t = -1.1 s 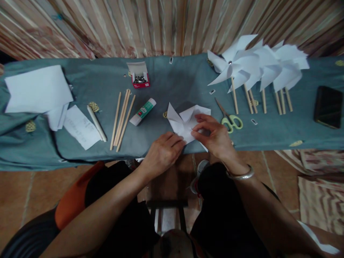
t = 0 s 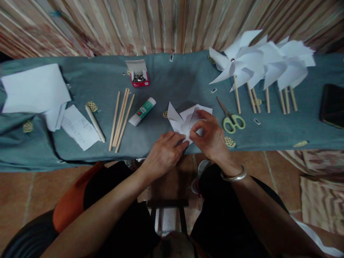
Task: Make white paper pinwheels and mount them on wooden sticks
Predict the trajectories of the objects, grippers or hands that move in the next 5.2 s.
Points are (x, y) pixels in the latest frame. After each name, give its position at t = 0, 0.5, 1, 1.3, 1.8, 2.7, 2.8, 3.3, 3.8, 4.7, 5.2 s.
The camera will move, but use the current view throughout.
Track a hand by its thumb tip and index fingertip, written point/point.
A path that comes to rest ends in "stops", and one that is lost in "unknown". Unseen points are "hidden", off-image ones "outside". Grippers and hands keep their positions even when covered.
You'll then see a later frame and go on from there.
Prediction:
left hand: (184, 149)/(188, 143) (185, 149)/(188, 144) (185, 150)/(188, 144) (184, 149)/(188, 143) (184, 149)/(190, 142) (184, 148)/(189, 142) (184, 148)/(189, 142) (184, 148)/(190, 142) (185, 148)/(190, 142) (187, 147)/(188, 143) (171, 134)/(176, 130)
right hand: (192, 132)/(192, 134) (189, 128)/(187, 130) (199, 128)/(196, 128) (194, 134)/(193, 134) (193, 134)/(195, 135) (193, 133)/(192, 135) (193, 133)/(191, 134) (193, 133)/(191, 134) (193, 136)/(183, 129) (194, 136)/(182, 128) (208, 120)/(205, 111)

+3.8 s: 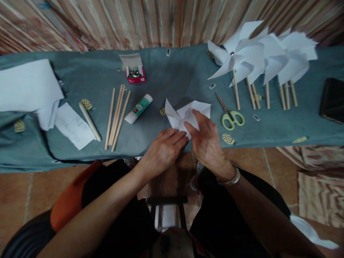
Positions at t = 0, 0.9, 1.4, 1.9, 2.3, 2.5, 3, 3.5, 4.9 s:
left hand: (182, 146)/(188, 140) (185, 145)/(186, 140) (168, 131)/(173, 128) (184, 144)/(185, 138) (180, 141)/(180, 141) (180, 144)/(181, 143) (179, 146)/(181, 143) (179, 147)/(181, 144) (183, 149)/(188, 143)
right hand: (191, 133)/(180, 126) (192, 134)/(180, 125) (206, 117)/(204, 108) (206, 125)/(202, 120) (209, 128)/(201, 119) (205, 136)/(201, 129) (208, 139)/(199, 132) (205, 128)/(198, 129) (194, 131)/(189, 135)

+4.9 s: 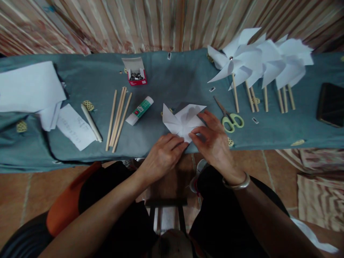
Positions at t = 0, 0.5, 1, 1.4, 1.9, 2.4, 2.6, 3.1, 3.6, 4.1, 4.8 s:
white paper pinwheel: (184, 126) (184, 126) (183, 125) (182, 124) (182, 126) (182, 127) (181, 127) (181, 123) (182, 124) (179, 127) (172, 134)
left hand: (184, 151)/(188, 145) (183, 151)/(188, 144) (184, 150)/(188, 145) (183, 150)/(188, 145) (175, 146)/(179, 139) (164, 148)/(170, 142) (162, 155)/(168, 149) (162, 130)/(167, 135) (175, 117)/(184, 118) (184, 133)/(178, 123) (179, 142)/(172, 131)
right hand: (194, 133)/(190, 137) (192, 133)/(190, 137) (191, 135)/(181, 129) (190, 136)/(178, 128) (190, 135)/(178, 130) (191, 142)/(182, 129) (189, 136)/(181, 130) (190, 130)/(180, 127) (184, 136)/(179, 125) (176, 154)/(177, 129) (173, 153)/(171, 137)

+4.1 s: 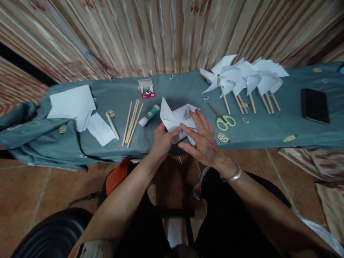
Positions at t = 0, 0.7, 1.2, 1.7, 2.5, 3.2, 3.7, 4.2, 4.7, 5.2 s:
white paper pinwheel: (180, 123) (174, 127) (164, 126) (101, 113) (110, 116) (133, 112) (137, 108) (134, 105) (124, 101) (140, 103)
left hand: (183, 127)/(179, 121) (180, 132)/(174, 126) (169, 130)/(165, 125) (104, 115)/(98, 113) (108, 116)/(105, 114) (130, 112)/(132, 109) (135, 108)/(135, 104) (132, 105)/(132, 103) (126, 102)/(123, 100) (143, 103)/(136, 95)
right hand: (178, 144)/(178, 126) (175, 141)/(173, 132) (170, 128)/(165, 127) (170, 110)/(167, 110) (144, 91)/(145, 91) unknown

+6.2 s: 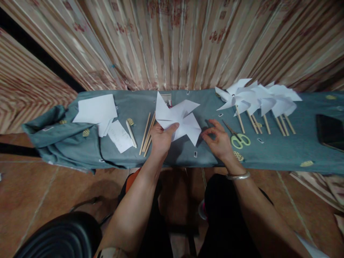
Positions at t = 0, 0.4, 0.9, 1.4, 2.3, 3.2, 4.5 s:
white paper pinwheel: (178, 121) (193, 130) (194, 132) (196, 133) (198, 133) (196, 134) (194, 134)
left hand: (180, 124)/(176, 119) (195, 134)/(192, 130) (198, 135)/(194, 131) (201, 136)/(196, 132) (203, 137)/(197, 132) (200, 136)/(195, 131) (197, 136)/(191, 134)
right hand: (204, 134)/(204, 136) (200, 139)/(199, 140) (200, 137)/(198, 138) (200, 138)/(200, 138) (200, 138)/(201, 139) (205, 133)/(200, 130) (196, 137)/(197, 137)

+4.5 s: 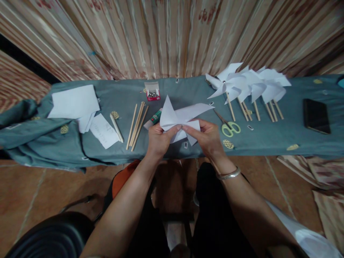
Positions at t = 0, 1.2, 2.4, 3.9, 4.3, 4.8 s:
white paper pinwheel: (181, 124) (180, 125) (179, 120) (171, 108) (165, 103) (144, 94)
left hand: (183, 126)/(178, 124) (183, 127)/(177, 126) (182, 122)/(177, 119) (173, 109)/(169, 106) (168, 104)/(161, 99) (148, 97)/(141, 92)
right hand: (182, 127)/(184, 127) (181, 129)/(184, 128) (183, 128)/(183, 125) (195, 121)/(194, 120) (199, 118)/(195, 116) (188, 121)/(185, 120)

